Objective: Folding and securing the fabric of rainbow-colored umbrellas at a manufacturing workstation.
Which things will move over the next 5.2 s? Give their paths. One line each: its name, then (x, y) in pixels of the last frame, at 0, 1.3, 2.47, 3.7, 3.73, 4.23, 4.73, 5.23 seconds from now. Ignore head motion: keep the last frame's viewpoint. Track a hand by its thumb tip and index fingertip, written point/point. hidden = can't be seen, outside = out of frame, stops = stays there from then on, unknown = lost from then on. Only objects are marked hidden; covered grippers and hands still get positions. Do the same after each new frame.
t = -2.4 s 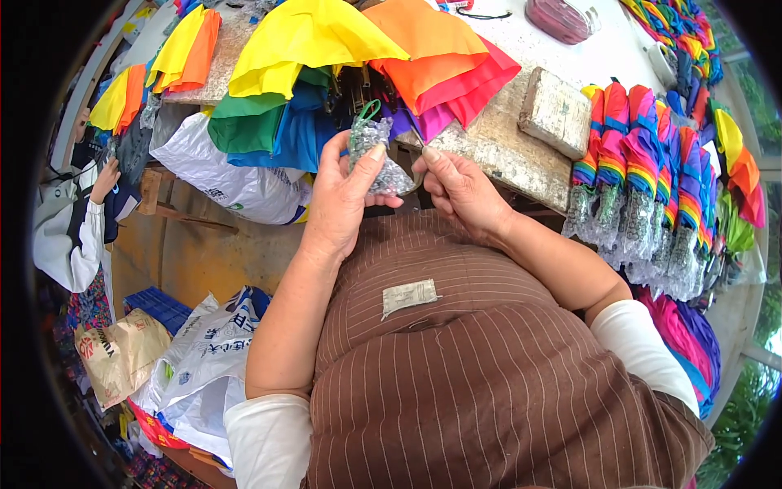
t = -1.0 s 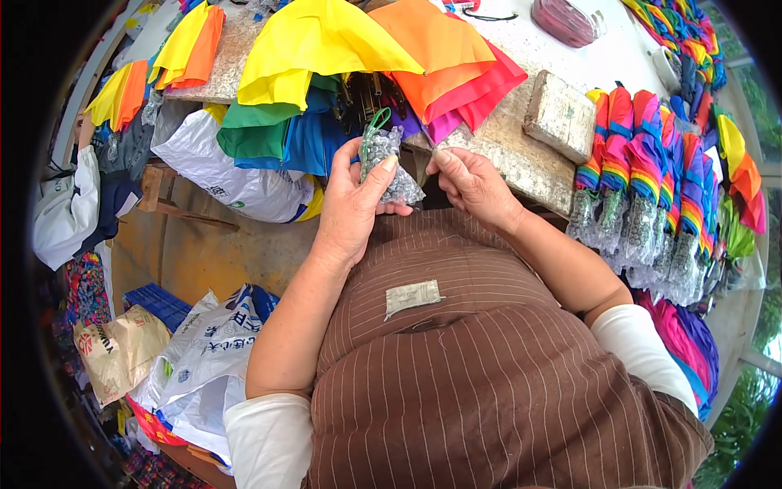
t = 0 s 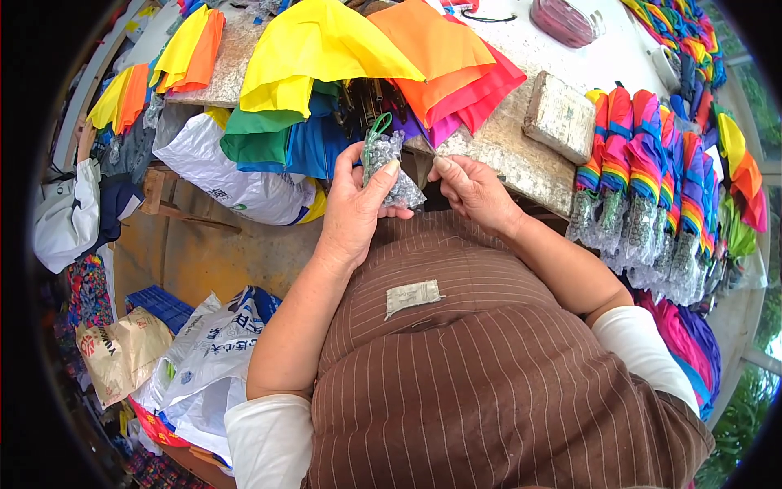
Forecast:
rainbow umbrella with white logo and bubble-wrapped handle: hidden (360, 84) (355, 84) (385, 76) (385, 76) (386, 79) (391, 90) (380, 92)
small red-handled thread snips: (436, 155) (445, 136) (441, 151) (461, 169) (461, 170) (504, 126) (566, 48) hidden
right hand: (439, 160)/(433, 183) (447, 152)/(445, 138) (444, 162)/(437, 166) (467, 179)/(463, 185) (467, 178)/(463, 183) (511, 132)/(480, 145) (576, 52)/(554, 65) (501, 108)/(489, 124)

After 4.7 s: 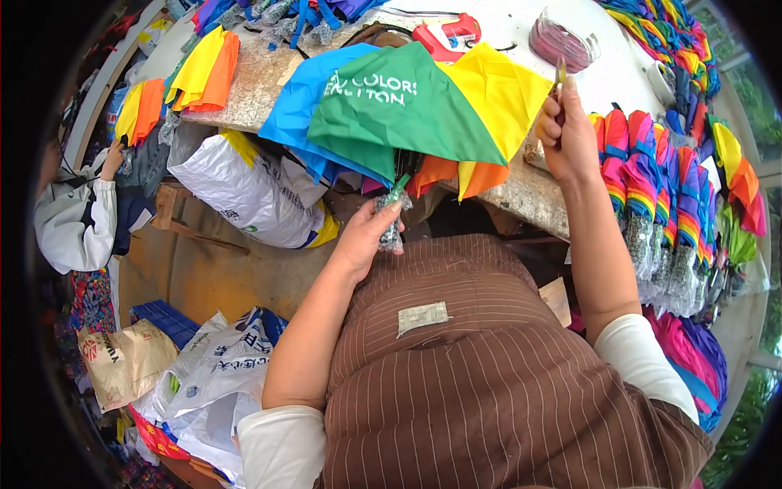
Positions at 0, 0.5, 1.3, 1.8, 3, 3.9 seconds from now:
rainbow umbrella with white logo and bubble-wrapped handle: (401, 122) (391, 125) (403, 120) (398, 125) (401, 237) (409, 214)
small red-handled thread snips: (561, 78) hidden hidden hidden (610, 132) (610, 132)
left hand: (397, 203)/(400, 206) (400, 209)/(400, 208) (397, 209)/(395, 212) (389, 213)/(383, 214) (339, 260)/(340, 245) (349, 260)/(348, 250)
right hand: (571, 81)/(550, 94) (502, 140)/(491, 154) (516, 102)/(512, 109) (487, 82)/(486, 84) (572, 242)/(556, 187) (468, 156)/(474, 122)

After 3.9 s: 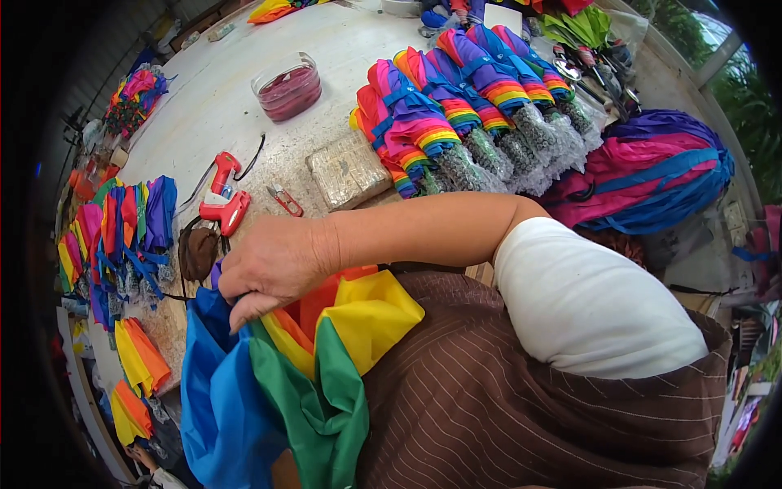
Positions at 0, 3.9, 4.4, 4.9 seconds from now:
rainbow umbrella with white logo and bubble-wrapped handle: (291, 361) (261, 236) stops
right hand: (247, 336)/(238, 300) (308, 291)/(305, 283) stops

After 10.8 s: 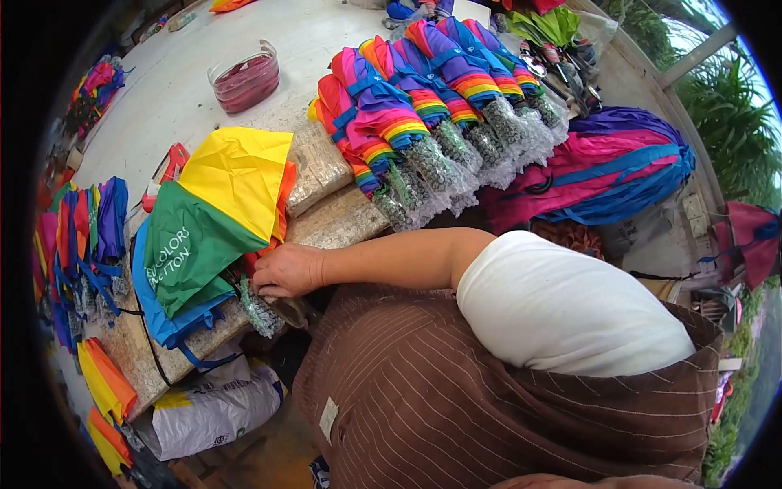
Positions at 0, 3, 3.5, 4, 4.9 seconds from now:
right hand: (266, 295)/(263, 288) (270, 289)/(268, 282) (271, 291)/(269, 282) (269, 289)/(266, 282) (277, 280)/(273, 274)

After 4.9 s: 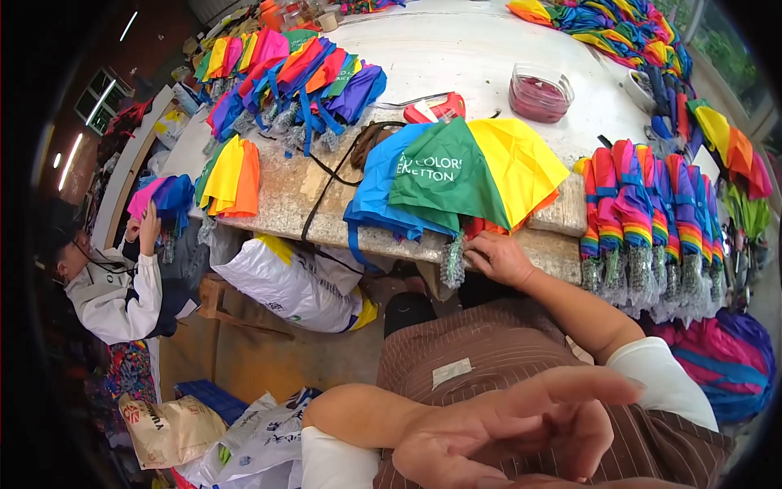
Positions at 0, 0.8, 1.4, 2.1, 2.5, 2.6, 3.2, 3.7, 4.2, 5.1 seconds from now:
rainbow umbrella with white logo and bubble-wrapped handle: (455, 183) (455, 183) (460, 181) (336, 228) (296, 241) (309, 239) (355, 231) (440, 235) (483, 269) (461, 227)
left hand: outside/(658, 381) (543, 434)/(584, 423) (454, 261)/(452, 253) (287, 270)/(322, 242) (270, 268)/(281, 254) (271, 258)/(280, 237) (302, 241)/(328, 201) (336, 245)/(354, 223) (445, 315)/(419, 268) (350, 426)/(392, 372)
right hand: (472, 255)/(471, 249) (465, 254)/(465, 247) (468, 252)/(466, 255) (442, 330)/(445, 311) (444, 286)/(423, 309) (467, 249)/(436, 286) (437, 273)/(410, 259) (441, 314)/(419, 292) (450, 294)/(449, 210) (487, 259)/(481, 229)

